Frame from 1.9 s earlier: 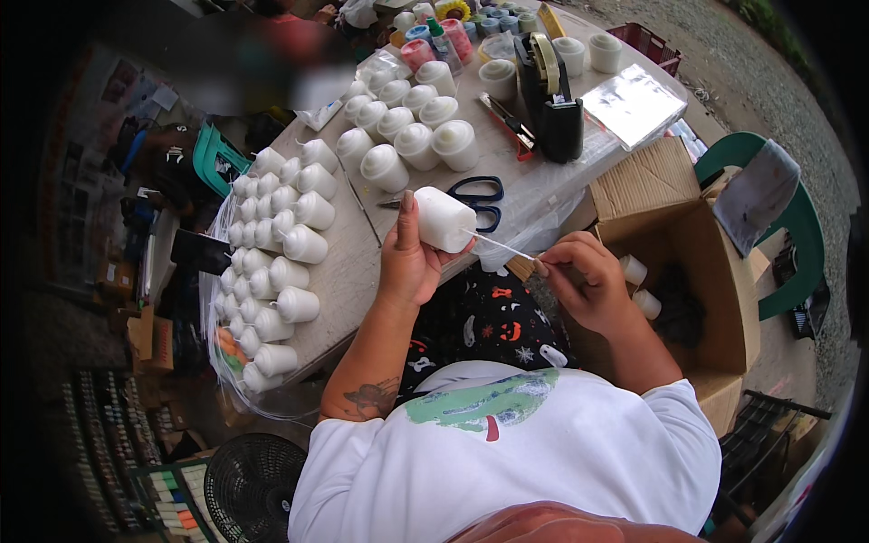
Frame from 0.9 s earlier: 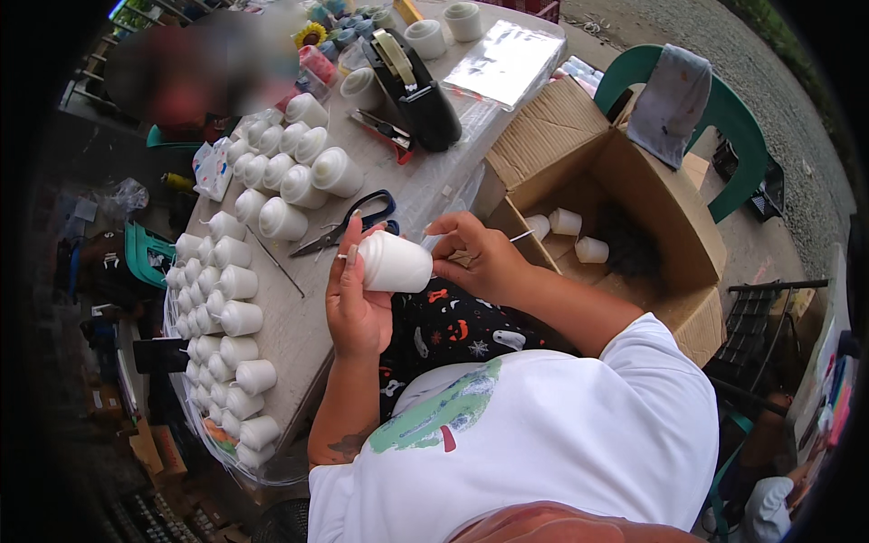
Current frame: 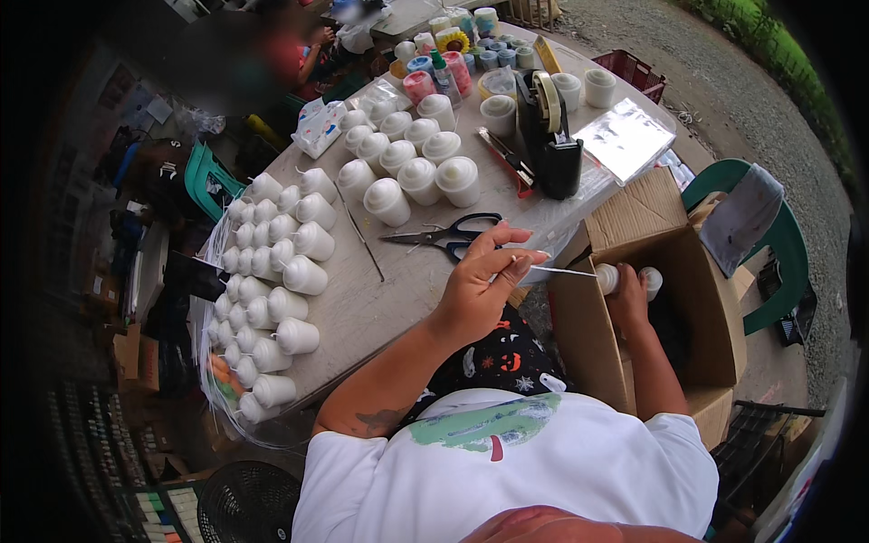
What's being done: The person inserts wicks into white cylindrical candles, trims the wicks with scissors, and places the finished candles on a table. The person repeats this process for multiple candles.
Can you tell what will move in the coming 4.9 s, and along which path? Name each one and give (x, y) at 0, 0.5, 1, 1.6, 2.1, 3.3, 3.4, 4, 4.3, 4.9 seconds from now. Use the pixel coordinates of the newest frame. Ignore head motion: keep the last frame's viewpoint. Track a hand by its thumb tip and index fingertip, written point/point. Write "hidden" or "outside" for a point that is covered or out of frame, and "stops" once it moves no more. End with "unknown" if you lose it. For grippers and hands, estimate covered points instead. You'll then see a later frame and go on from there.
white cylindrical candle: (436, 113) (436, 113) (437, 120) (460, 238) (479, 263) (495, 176) stops
white cylindrical candle: hidden hidden hidden (363, 126) (363, 126) (337, 132) (332, 118) (495, 252) (494, 258) (494, 260)
long white wick string: (559, 270) (539, 254) (533, 263) (547, 270) (538, 285) (563, 266) (569, 259) (554, 272) (545, 285) (543, 287)
left hand: (523, 266)/(539, 259) (521, 235)/(539, 222) (454, 114)/(407, 94) (415, 202)/(455, 204) (442, 231)/(463, 230) (352, 127)/(336, 115) (338, 110)/(323, 107) (452, 217)/(495, 232) (456, 229)/(492, 239) (455, 232)/(490, 239)
right hand: (608, 291)/(620, 266) (549, 275)/(542, 261) (550, 269)/(553, 268) (574, 284)/(575, 282) (570, 304)/(574, 304) (585, 280)/(589, 284) (586, 277)/(590, 280) (583, 293)/(585, 296) (573, 301)/(575, 302) (569, 305)/(574, 307)

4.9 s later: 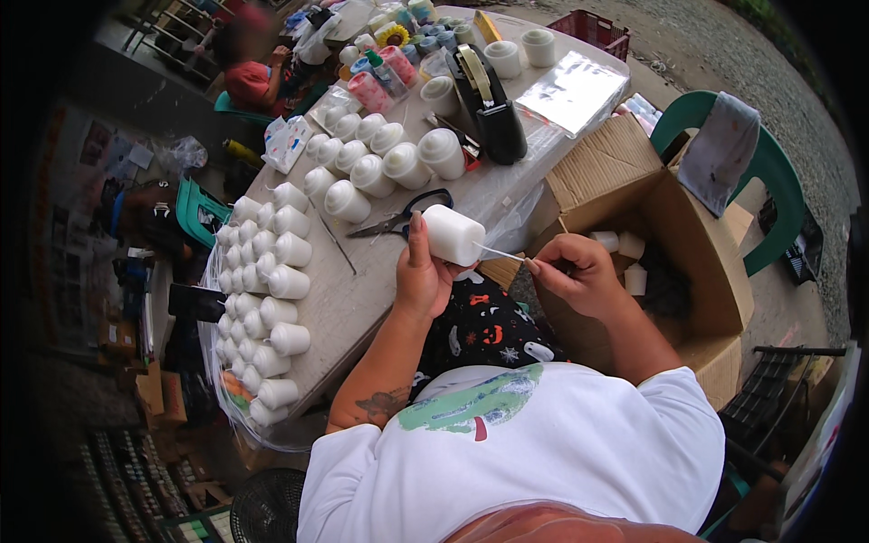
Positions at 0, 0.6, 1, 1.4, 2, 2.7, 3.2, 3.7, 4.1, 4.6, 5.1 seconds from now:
white cylindrical candle: hidden (588, 246) (588, 246) (588, 246) (588, 246) (293, 393) (255, 368) (238, 312) (257, 262) (214, 316) (214, 316)
white cylindrical candle: (452, 235) (488, 240) (513, 246) (517, 237) (565, 240) (261, 397) (226, 373) (209, 287) (241, 236) (224, 269) (224, 269)
white cylindrical candle: (604, 242) (604, 242) (604, 242) (604, 242) (604, 242) (413, 273) (311, 314) (300, 307) (283, 291) (220, 349) (220, 349)
white cylindrical candle: (630, 246) (630, 246) (630, 246) (630, 246) (645, 241) (361, 256) (315, 291) (353, 296) (350, 302) (347, 321) (321, 300)
white cylindrical candle: (635, 280) (635, 280) (635, 280) (635, 280) (668, 254) (468, 141) (348, 245) (429, 264) (416, 284) (406, 314) (398, 365)
long white wick string: (504, 254) (526, 249) (573, 246) (559, 238) (525, 235) (208, 332) (209, 273) (255, 182) (277, 169) (251, 215) (368, 319)
left hand: (407, 214)/(449, 215) (469, 239)/(469, 216) (472, 244)/(483, 215) (445, 220)/(477, 202) (461, 204)/(496, 199) (111, 246)/(136, 223) (179, 112)/(205, 104) (241, 41)/(259, 47) (233, 74)/(241, 73) (387, 327)/(364, 271) (369, 301)/(353, 274)
right hand: (534, 268)/(540, 269) (522, 279)/(530, 207) (517, 280)/(533, 202) (628, 209)/(637, 194) (663, 252)/(657, 231) (484, 146)/(444, 85) (350, 272)/(336, 228) (433, 299)/(410, 251) (412, 315)/(392, 270) (389, 300)/(392, 302) (384, 364)/(379, 344)

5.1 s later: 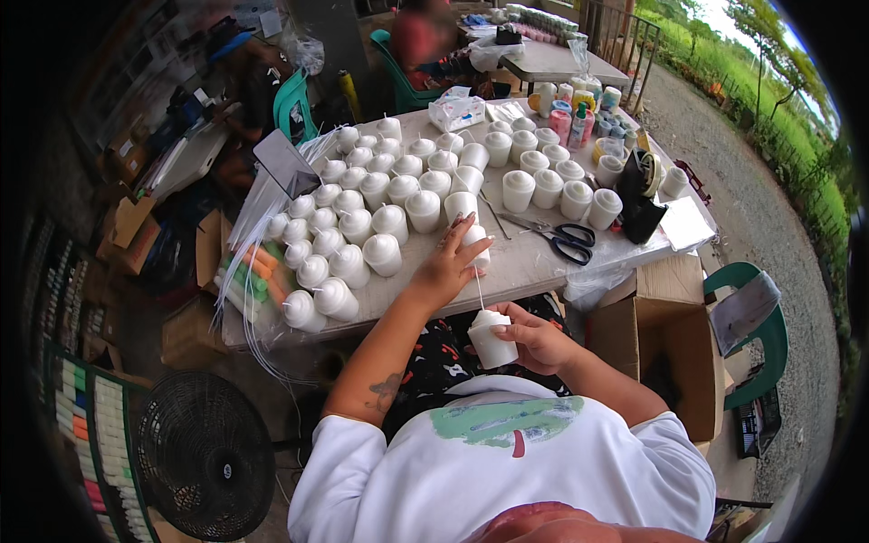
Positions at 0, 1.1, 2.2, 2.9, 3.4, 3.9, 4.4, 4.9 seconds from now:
white cylindrical candle: (474, 244) (457, 224) (457, 224) (457, 224) (457, 224) (462, 243) (478, 247) (495, 245)
white cylindrical candle: (493, 338) (432, 291) (431, 292) (380, 273) stops
long white wick string: (479, 288) (451, 262) (451, 256) (440, 254) (449, 254) (473, 273) (490, 286) (517, 286)
blue-handled scissors: (554, 235) (561, 244) (479, 303) (549, 273) (576, 246) stops
left hand: (479, 276)/(490, 245) (435, 307)/(431, 275) (441, 307)/(436, 279) (409, 279)/(373, 255) (449, 270)/(440, 264) (475, 291)/(472, 290) (489, 291)/(481, 289) (498, 282)/(514, 270)
right hand: (496, 328)/(483, 313) (589, 262)/(581, 244) (473, 315)/(478, 332) (551, 294)/(560, 283) (589, 262)/(596, 245) (492, 301)/(477, 276) (498, 293)/(494, 286) (523, 301)/(522, 295)

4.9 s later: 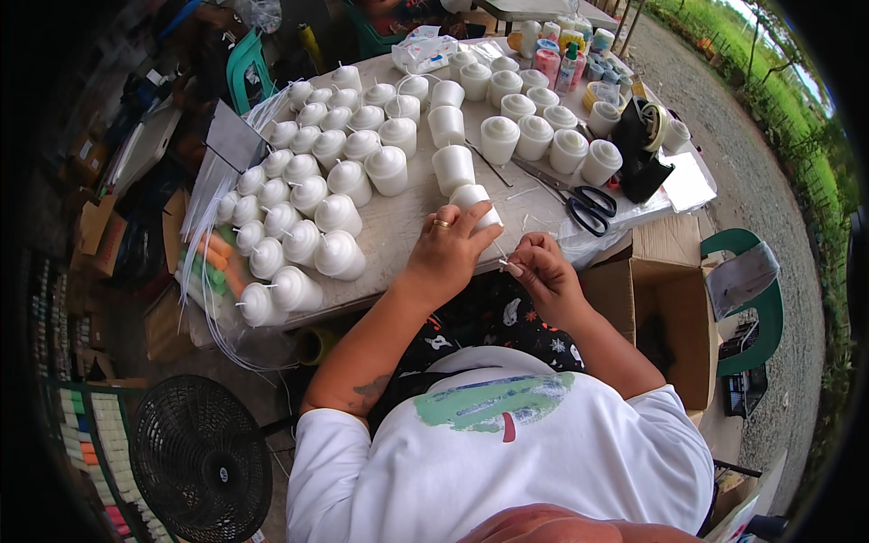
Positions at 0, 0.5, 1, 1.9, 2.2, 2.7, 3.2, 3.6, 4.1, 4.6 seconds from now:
long white wick string: (502, 254) (512, 259) (505, 252) (520, 264) (509, 268) (501, 263) (503, 267) (500, 264) (501, 257) (501, 254)
left hand: (480, 247)/(497, 233) (497, 261)/(507, 235) (516, 271)/(511, 270) (513, 262)/(513, 257) (503, 255)/(502, 253) (499, 255)/(496, 251) (498, 256)/(491, 251) stops
right hand: (510, 270)/(509, 264) (530, 277)/(526, 276) (524, 278)/(522, 265) (530, 269)/(527, 267) (516, 271)/(507, 277) (504, 271)/(503, 266) (517, 265)/(502, 269) (505, 266)/(497, 269) (509, 263)/(508, 258) (507, 271)/(508, 257)

